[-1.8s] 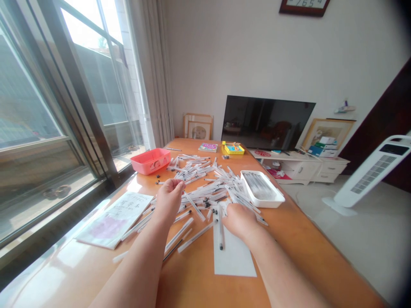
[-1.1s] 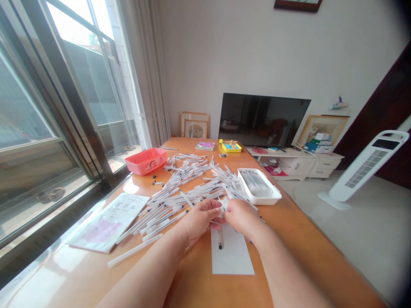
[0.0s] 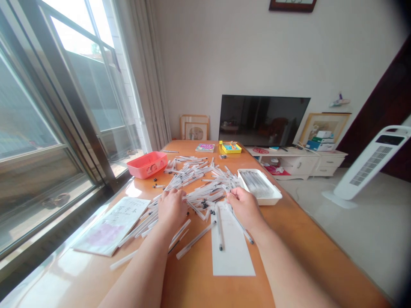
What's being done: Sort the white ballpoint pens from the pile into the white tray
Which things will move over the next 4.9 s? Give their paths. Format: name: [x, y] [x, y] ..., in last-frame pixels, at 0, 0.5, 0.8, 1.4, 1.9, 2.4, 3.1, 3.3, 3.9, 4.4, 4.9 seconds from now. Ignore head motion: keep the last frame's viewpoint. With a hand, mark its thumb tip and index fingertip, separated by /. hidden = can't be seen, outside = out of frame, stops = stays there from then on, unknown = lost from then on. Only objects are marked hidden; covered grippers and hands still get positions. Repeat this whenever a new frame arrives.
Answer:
white ballpoint pen: hidden [192, 211] [192, 204] [209, 198] [210, 200] [211, 206] [207, 202] [207, 199] [202, 201] [203, 204] [209, 205]
left hand: [184, 199]/[187, 197] [188, 188]/[185, 189] [181, 180]/[180, 177] [212, 200]/[213, 201] [214, 204]/[217, 206] [215, 205]/[218, 209] [211, 199]/[210, 204] [209, 197]/[208, 202] [204, 195]/[203, 198] [204, 198]/[204, 199] [211, 208]/[210, 207]
right hand: [229, 194]/[228, 198] [235, 188]/[233, 192] [238, 185]/[237, 183] [245, 181]/[242, 183] [237, 184]/[233, 186] [225, 193]/[232, 181] [221, 206]/[208, 191] [223, 201]/[215, 189] [218, 210]/[217, 212] [215, 205]/[215, 206] [219, 200]/[219, 199]

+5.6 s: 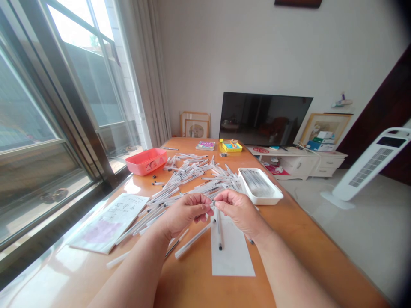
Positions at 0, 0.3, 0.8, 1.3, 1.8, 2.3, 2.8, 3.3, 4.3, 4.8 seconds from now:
left hand: [212, 208]/[212, 209] [214, 209]/[213, 211] [220, 214]/[218, 215] [218, 212]/[214, 211] [217, 210]/[213, 211] [218, 211]/[214, 209] [220, 209]/[215, 208] [218, 211]/[213, 215] [217, 209]/[215, 214] [208, 198]/[208, 202]
right hand: [217, 204]/[217, 202] [217, 205]/[217, 206] [216, 200]/[222, 217] [217, 201]/[225, 213] [219, 201]/[223, 212] [220, 198]/[224, 213] [219, 197]/[224, 214] [222, 195]/[225, 209] [226, 190]/[231, 206] [231, 187]/[227, 195]

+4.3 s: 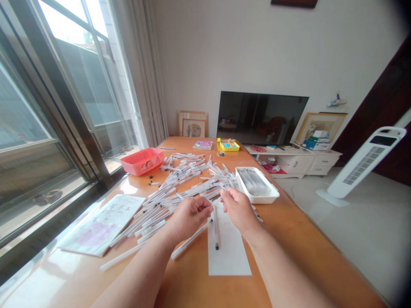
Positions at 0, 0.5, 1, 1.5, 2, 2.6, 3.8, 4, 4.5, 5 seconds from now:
white ballpoint pen: [215, 203] [213, 201] [223, 195] [225, 192] [222, 189] [218, 192] [209, 202] stops
left hand: [213, 209]/[211, 214] [204, 198]/[204, 202] [205, 213]/[206, 211] [203, 201]/[208, 197] [196, 189]/[193, 187] [196, 191]/[193, 189] [193, 188]/[195, 186] [195, 188]/[196, 187] [195, 189]/[195, 187] [192, 185]/[190, 184]
right hand: [222, 189]/[227, 205] [227, 186]/[223, 194] [240, 181]/[236, 189] [248, 179]/[241, 186] [231, 185]/[233, 188] [225, 189]/[227, 192] [208, 206]/[204, 202] [208, 207]/[205, 203] [208, 208]/[204, 204] [206, 207]/[202, 199]

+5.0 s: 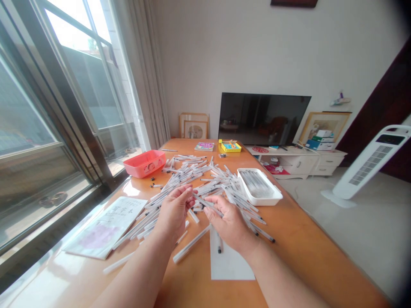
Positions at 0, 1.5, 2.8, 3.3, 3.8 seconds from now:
white ballpoint pen: [209, 206] [263, 253] stops
left hand: [194, 188]/[192, 186] [194, 187]/[193, 193] [190, 184]/[188, 192] [188, 184]/[187, 191] [178, 182]/[177, 187]
right hand: [208, 210]/[204, 201] [247, 180]/[251, 176] [252, 187]/[252, 186] [252, 185]/[251, 186] unknown

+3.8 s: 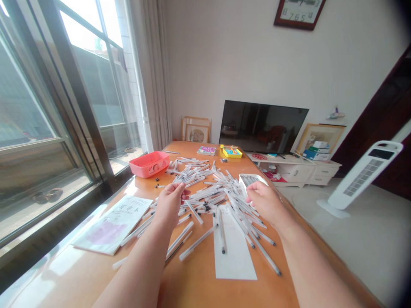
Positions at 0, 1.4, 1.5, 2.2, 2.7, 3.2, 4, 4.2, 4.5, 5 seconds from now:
thin pen refill: hidden [236, 203] [237, 203] [242, 192] [236, 195] [228, 200] [231, 189] [234, 184] [239, 184] [242, 184]
left hand: [187, 183]/[186, 188] [211, 202]/[213, 205] [214, 202]/[216, 204] [222, 198]/[220, 200] [213, 193]/[213, 195] [213, 193]/[212, 194] [225, 186]/[225, 186] [231, 191]/[230, 193] [221, 203]/[228, 203] [224, 205]/[229, 205]

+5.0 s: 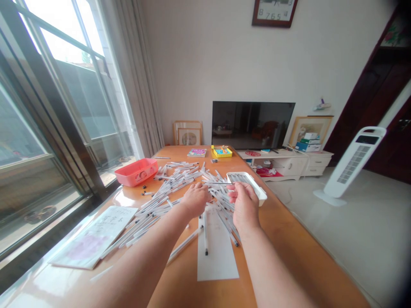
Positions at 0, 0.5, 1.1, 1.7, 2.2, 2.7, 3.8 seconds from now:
thin pen refill: [219, 184] [219, 187] [217, 193] [212, 196] hidden hidden hidden
white ballpoint pen barrel: hidden [195, 201] [191, 209] [190, 210] [188, 211] [183, 216] [180, 210]
left hand: [207, 206]/[211, 206] [195, 208]/[198, 207] [186, 214]/[190, 213] [186, 214]/[191, 214] [187, 213]/[192, 213] [188, 213]/[192, 213] [185, 211]/[188, 212]
right hand: [238, 183]/[235, 185] [235, 184]/[235, 187] [229, 185]/[229, 185] [222, 188]/[221, 187] [203, 201]/[200, 193] [198, 209]/[194, 196] [196, 211]/[198, 214]

